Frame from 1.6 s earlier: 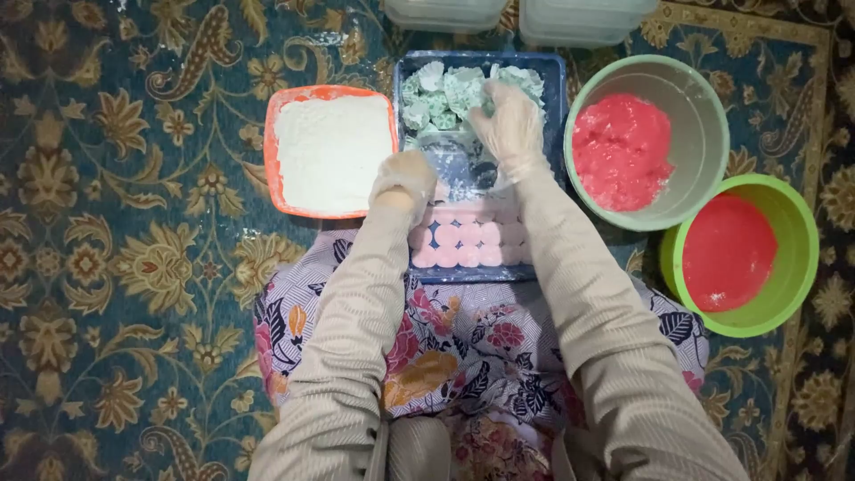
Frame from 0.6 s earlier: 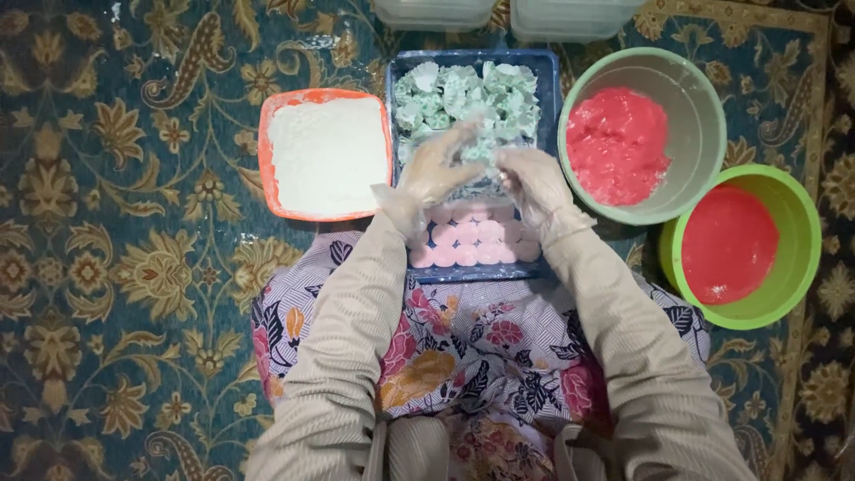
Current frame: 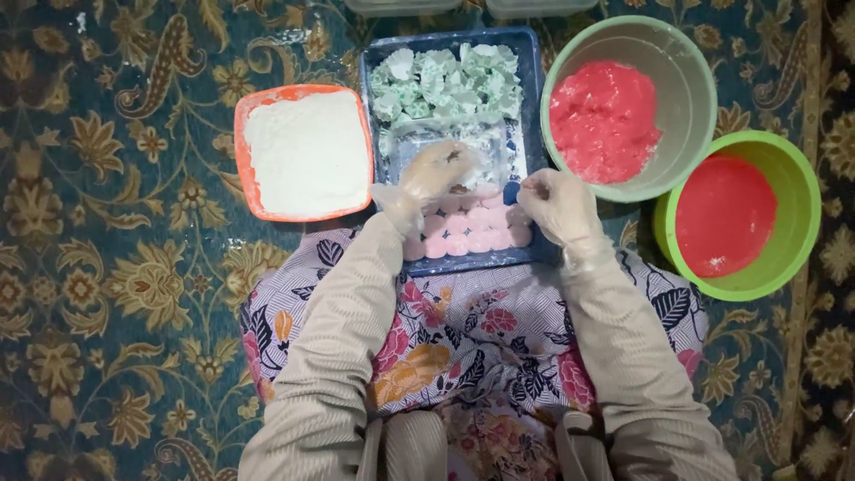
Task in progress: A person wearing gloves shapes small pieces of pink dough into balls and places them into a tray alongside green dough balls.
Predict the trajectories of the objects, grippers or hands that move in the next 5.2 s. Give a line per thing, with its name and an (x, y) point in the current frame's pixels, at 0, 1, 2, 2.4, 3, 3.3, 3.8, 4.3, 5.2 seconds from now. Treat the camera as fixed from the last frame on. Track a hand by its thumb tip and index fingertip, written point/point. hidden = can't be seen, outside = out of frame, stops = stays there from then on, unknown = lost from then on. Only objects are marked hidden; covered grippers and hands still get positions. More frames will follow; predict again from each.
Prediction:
green paper liner: (478, 166) (461, 164) (467, 166) (459, 169) (465, 172) (469, 175) (466, 177) (466, 175) (431, 180)
pink dough ball: hidden (494, 196) (490, 158) (481, 161) (467, 167) (469, 173) (466, 175) (468, 171) (431, 180)
left hand: (478, 162)/(475, 150) (466, 153)/(460, 144) (495, 176)/(491, 177) (464, 150)/(461, 143) (445, 130)/(463, 140) (453, 131)/(478, 147) (450, 121)/(472, 143) (439, 158)/(437, 142) (419, 201)/(420, 170)
right hand: (519, 196)/(523, 185) (489, 197)/(499, 191) (484, 164)/(488, 138) (483, 165)/(483, 148) (479, 174)/(479, 141) (467, 198)/(466, 149) (462, 198)/(461, 155) (467, 178)/(461, 159) (435, 181)/(430, 171)

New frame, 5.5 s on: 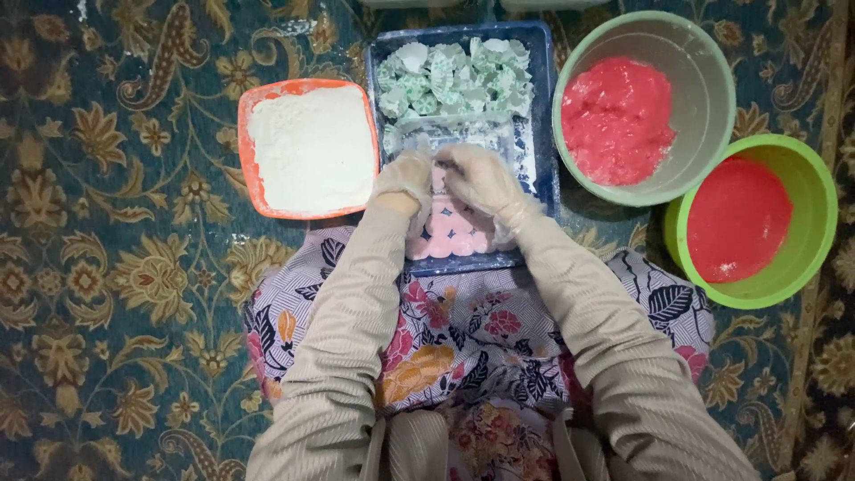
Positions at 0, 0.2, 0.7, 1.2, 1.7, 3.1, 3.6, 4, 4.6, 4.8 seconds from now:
green paper liner: hidden hidden (464, 78) (470, 128) (486, 165) (465, 167) (457, 174) (457, 181) (476, 161) (476, 163)
pink dough ball: hidden hidden hidden hidden hidden hidden hidden (493, 191) (497, 157) (498, 158)
left hand: (423, 193)/(428, 160) (416, 195)/(423, 160) (417, 156)/(417, 147) (492, 145)/(461, 109) (503, 162)/(499, 148) (475, 148)/(463, 138) (465, 167)/(451, 167) (460, 176)/(462, 178) (492, 168)/(490, 155) (478, 145)/(474, 137)
right hand: (447, 176)/(433, 160) (470, 117)/(461, 107) (469, 78)/(469, 94) (480, 122)/(487, 124) (500, 155)/(502, 158) (474, 213)/(479, 196) (477, 203)/(486, 195) (494, 199)/(494, 188) (488, 170)/(494, 144) (485, 167)/(494, 144)

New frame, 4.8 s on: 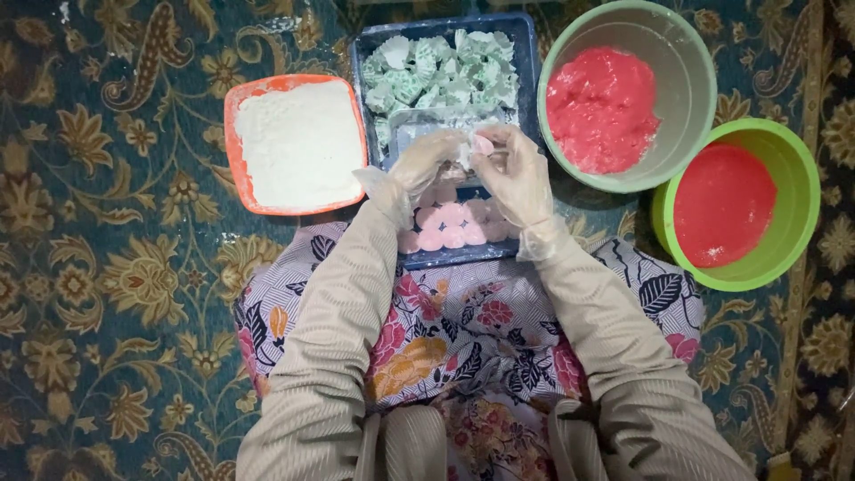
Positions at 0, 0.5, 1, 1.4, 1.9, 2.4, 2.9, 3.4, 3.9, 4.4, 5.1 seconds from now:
green paper liner: (462, 152) (458, 156) (467, 158) (455, 171) (452, 168) (444, 172) (450, 167) (450, 167) hidden hidden hidden
pink dough ball: (482, 144) (464, 149) (468, 153) (460, 158) (452, 163) (443, 171) (448, 163) (448, 163) hidden hidden hidden
green paper liner: hidden hidden hidden hidden hidden hidden hidden (469, 64) (486, 132) (474, 140) (453, 140)
left hand: (463, 134)/(460, 127) (463, 132)/(463, 126) (463, 123)/(467, 141) (442, 156)/(427, 154) (427, 142)/(422, 152) (430, 161)/(423, 169) (411, 175)/(426, 160) (426, 172)/(430, 161) (503, 146)/(491, 108) (480, 131)/(473, 120) (466, 122)/(457, 116)
right hand: (470, 153)/(478, 130) (471, 159)/(474, 136) (461, 160)/(462, 138) (459, 169)/(455, 167) (461, 168)/(457, 151) (453, 175)/(443, 163) (451, 76)/(458, 81) (463, 62)/(468, 67) (497, 138)/(501, 139) (513, 137)/(509, 138) (443, 205)/(456, 202)

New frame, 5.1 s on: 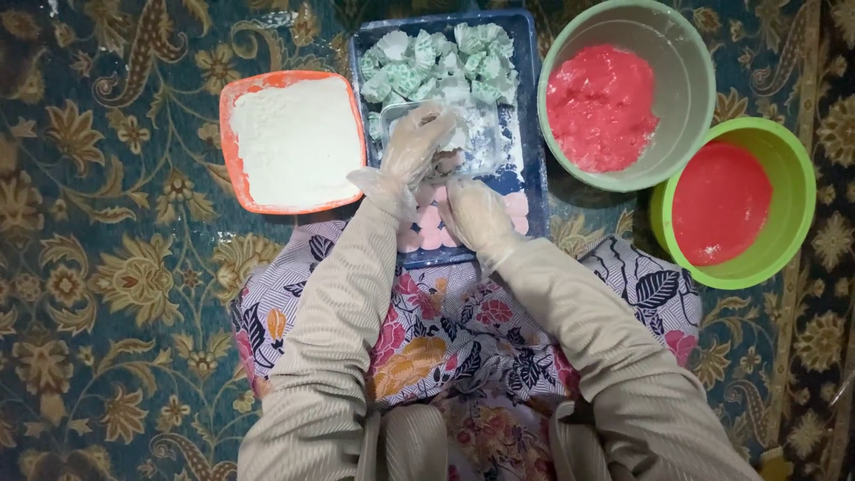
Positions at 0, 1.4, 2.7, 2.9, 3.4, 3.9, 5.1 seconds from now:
green paper liner: (452, 136) (458, 149) (471, 154) (472, 154) (472, 143) (476, 141) (484, 143)
pink dough ball: (441, 194) (473, 145) (475, 146) (476, 146) (475, 137) (476, 134) (485, 137)
left hand: (464, 117)/(455, 111) (490, 149)/(467, 112) (474, 154)/(471, 122) (476, 143)/(472, 123) (470, 127)/(464, 123) (470, 123)/(465, 115) (454, 155)/(442, 134)
right hand: (440, 201)/(454, 198) (472, 156)/(481, 142) (484, 152)/(490, 135) (487, 149)/(494, 139) (479, 153)/(483, 146) (486, 153)/(491, 147) (479, 135)/(483, 130)

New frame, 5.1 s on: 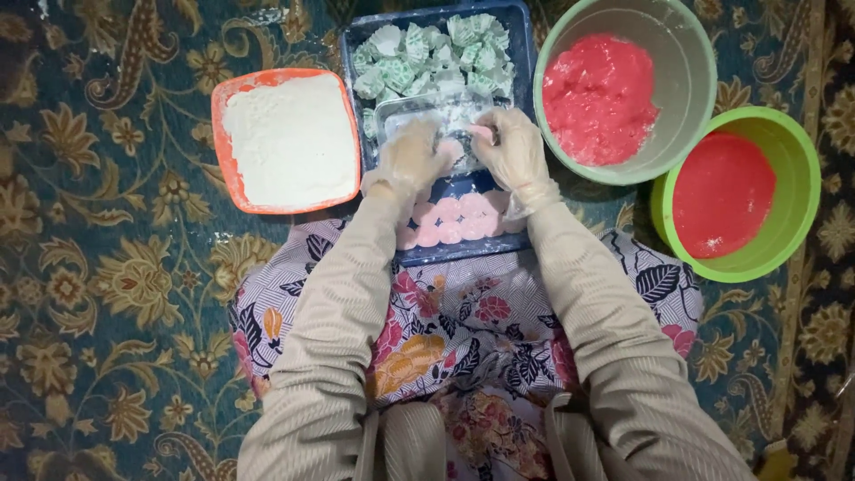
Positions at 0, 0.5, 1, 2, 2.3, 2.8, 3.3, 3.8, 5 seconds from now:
green paper liner: (478, 139) (459, 150) (459, 157) stops
pink dough ball: (480, 134) (459, 149) stops
green paper liner: hidden hidden hidden (471, 104) (459, 143) (433, 126) (432, 125) (430, 122) (461, 158)
pink dough ball: hidden hidden hidden hidden hidden hidden hidden (432, 190) (461, 156)
left hand: (449, 152)/(437, 130) (441, 182)/(431, 154) (436, 176)/(431, 161) (438, 102)/(440, 106) (466, 138)/(464, 132) (436, 107)/(427, 101) (435, 102)/(434, 104) (440, 110)/(439, 105) (453, 95)/(460, 119)
right hand: (474, 131)/(478, 126) (458, 146)/(467, 155) (467, 143)/(461, 132) (485, 95)/(491, 107) (454, 164)/(455, 162) (439, 202)/(426, 191) (414, 196)/(418, 195) (422, 196)/(420, 180) (455, 177)/(452, 126)

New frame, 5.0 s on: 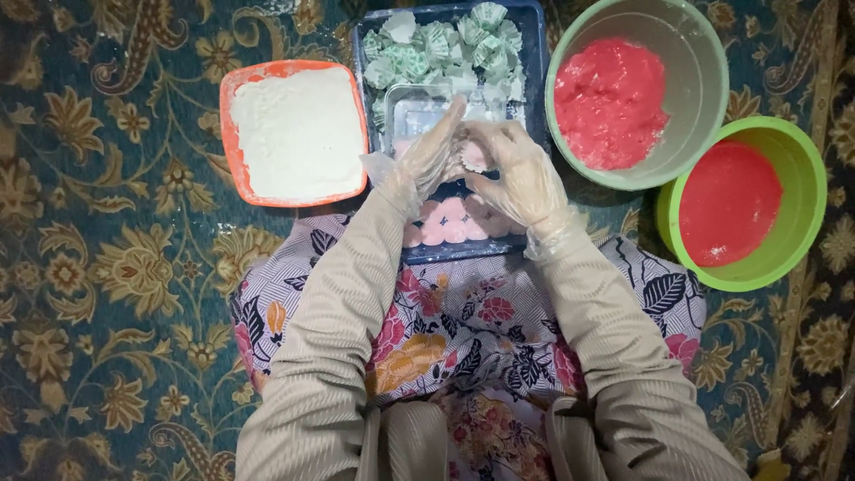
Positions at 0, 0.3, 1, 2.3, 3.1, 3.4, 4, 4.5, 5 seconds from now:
green paper liner: (473, 158) (494, 139) (483, 137) (486, 152) stops
pink dough ball: (473, 155) (498, 135) (484, 134) hidden (488, 153) stops
green paper liner: hidden hidden hidden hidden (499, 49) (499, 74) (431, 135) (410, 143) (414, 150)
left hand: (468, 93)/(472, 118) (490, 120)/(484, 131) (473, 176)/(466, 140) (474, 179)/(466, 146) (473, 180)/(469, 143) (482, 145)/(460, 114) (438, 153)/(438, 116) (418, 134)/(416, 118) (404, 118)/(417, 116)
right hand: (465, 176)/(464, 125) (490, 133)/(489, 120) (483, 129)/(485, 125) (486, 147)/(488, 149) (501, 34)/(507, 41) (517, 68)/(524, 77) (449, 183)/(449, 175) (401, 219)/(394, 190) (407, 229)/(408, 212)

